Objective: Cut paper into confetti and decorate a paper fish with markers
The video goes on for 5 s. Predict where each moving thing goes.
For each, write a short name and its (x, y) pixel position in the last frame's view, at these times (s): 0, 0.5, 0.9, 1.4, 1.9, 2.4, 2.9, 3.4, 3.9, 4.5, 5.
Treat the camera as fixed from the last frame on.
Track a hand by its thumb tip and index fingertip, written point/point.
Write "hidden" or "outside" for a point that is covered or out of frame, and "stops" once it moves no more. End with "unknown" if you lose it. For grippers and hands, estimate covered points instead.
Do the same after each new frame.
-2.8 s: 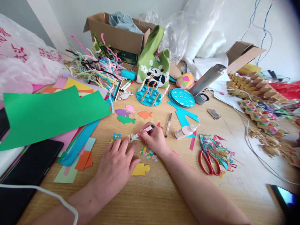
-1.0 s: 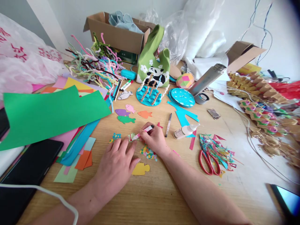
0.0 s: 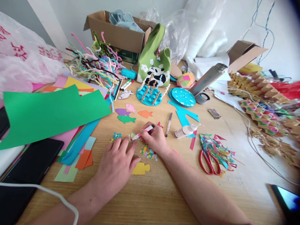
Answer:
white marker with pink tip: (143, 132) (143, 132) (143, 132) (143, 132) (143, 132) (145, 129) (144, 129) (144, 129) (144, 129) (149, 125) (142, 124)
right hand: (141, 132)/(142, 133) (140, 133)/(142, 134) (140, 133)/(142, 134) (140, 133)/(142, 134) (140, 133)/(142, 133) (140, 128)/(143, 130) (140, 127)/(142, 129) (139, 127)/(142, 129) (139, 127)/(141, 129) (145, 124)/(146, 125) (141, 129)/(139, 124)

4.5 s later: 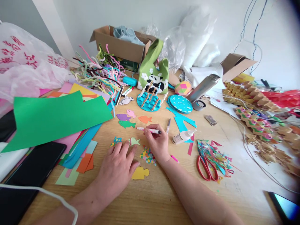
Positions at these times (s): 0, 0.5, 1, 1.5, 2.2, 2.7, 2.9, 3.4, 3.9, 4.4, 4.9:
white marker with pink tip: (149, 130) (142, 130) stops
white marker with green tip: (127, 92) (127, 92) hidden hidden hidden hidden hidden (147, 119) (152, 127) (131, 145) (119, 142)
green marker cap: (130, 88) hidden hidden hidden hidden hidden hidden (138, 136) (145, 141) (150, 159) (136, 160)
left hand: (136, 160)/(137, 147) (135, 159)/(136, 147) (136, 158)/(136, 146) (137, 158)/(136, 146) (137, 159)/(137, 145) (136, 158)/(136, 146) (135, 158)/(136, 146) (135, 158)/(134, 146) (136, 156)/(135, 149) (131, 147)/(132, 142) (131, 148)/(131, 148)
right hand: (145, 129)/(146, 131) (141, 134)/(139, 129) (129, 92)/(128, 92) (125, 92)/(125, 94) (128, 92)/(128, 93) (125, 91)/(124, 92) (128, 86)/(127, 88) (144, 122)/(143, 124) (151, 126)/(150, 129) (141, 140)/(137, 156) (132, 147)/(133, 161)

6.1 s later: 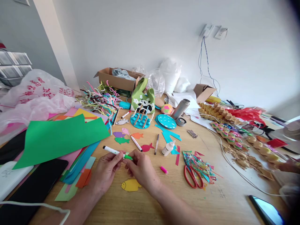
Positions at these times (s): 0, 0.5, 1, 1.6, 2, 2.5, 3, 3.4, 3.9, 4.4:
white marker with green tip: (113, 151) (107, 147) (119, 153) (143, 145) (134, 151) (133, 152) (133, 152) (133, 151) (138, 148) (152, 142)
green marker cap: (128, 157) (130, 158) (150, 133) hidden hidden hidden hidden hidden hidden hidden
left hand: (123, 153)/(124, 154) (117, 147)/(116, 150) (127, 157)/(123, 163) (133, 171)/(132, 159) (132, 174)/(130, 163) (131, 174)/(129, 165) (131, 174)/(130, 165) (132, 173)/(130, 165) (132, 174)/(131, 162) (132, 174)/(131, 161)
right hand: (121, 158)/(126, 163) (126, 158)/(129, 160) (131, 147)/(131, 144) (139, 143)/(140, 145) (131, 152)/(132, 152) (131, 152)/(131, 152) (132, 152)/(131, 152) (131, 152)/(131, 152) (135, 148)/(135, 149) (148, 140)/(147, 138)

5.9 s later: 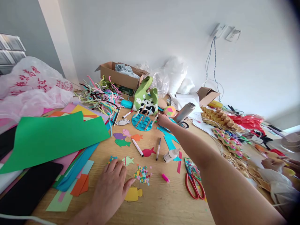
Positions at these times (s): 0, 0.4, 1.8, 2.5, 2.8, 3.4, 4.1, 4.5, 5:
white marker with green tip: hidden hidden (156, 172) (154, 183) (149, 184) (156, 183) (156, 187) (152, 176) (151, 176)
green marker cap: hidden hidden (128, 167) (129, 169) (131, 172) (137, 187) (138, 189) (139, 189) (135, 181)
left hand: (131, 177)/(126, 169) (132, 177)/(126, 170) (130, 170)/(133, 165) (130, 166)/(129, 165) (131, 170)/(133, 171) (137, 182)/(133, 202) (139, 183)/(133, 201) (140, 183)/(137, 202) (138, 180)/(135, 191)

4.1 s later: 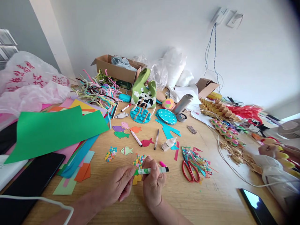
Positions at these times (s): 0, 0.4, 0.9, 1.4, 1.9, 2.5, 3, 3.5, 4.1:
white marker with green tip: (153, 171) (149, 162) (149, 162) (150, 164) (147, 159) (145, 156) (146, 156) (140, 154) (128, 134)
green marker cap: (136, 173) (137, 173) (134, 166) (135, 170) (133, 167) (129, 161) (133, 159) (126, 158) (112, 141)
left hand: (136, 167)/(132, 183) (138, 168)/(136, 185) (136, 165)/(134, 176) (137, 166)/(136, 179) (134, 159)/(135, 177) (135, 164)/(134, 165) (133, 158)/(129, 165) (131, 156)/(129, 164) (116, 142)/(118, 149)
right hand: (154, 161)/(147, 176) (152, 152)/(143, 167) (147, 151)/(144, 165) (151, 155)/(142, 169) (147, 152)/(140, 162) (139, 154)/(137, 164) (141, 152)/(138, 161) (135, 151)/(133, 163) (124, 131)/(123, 142)

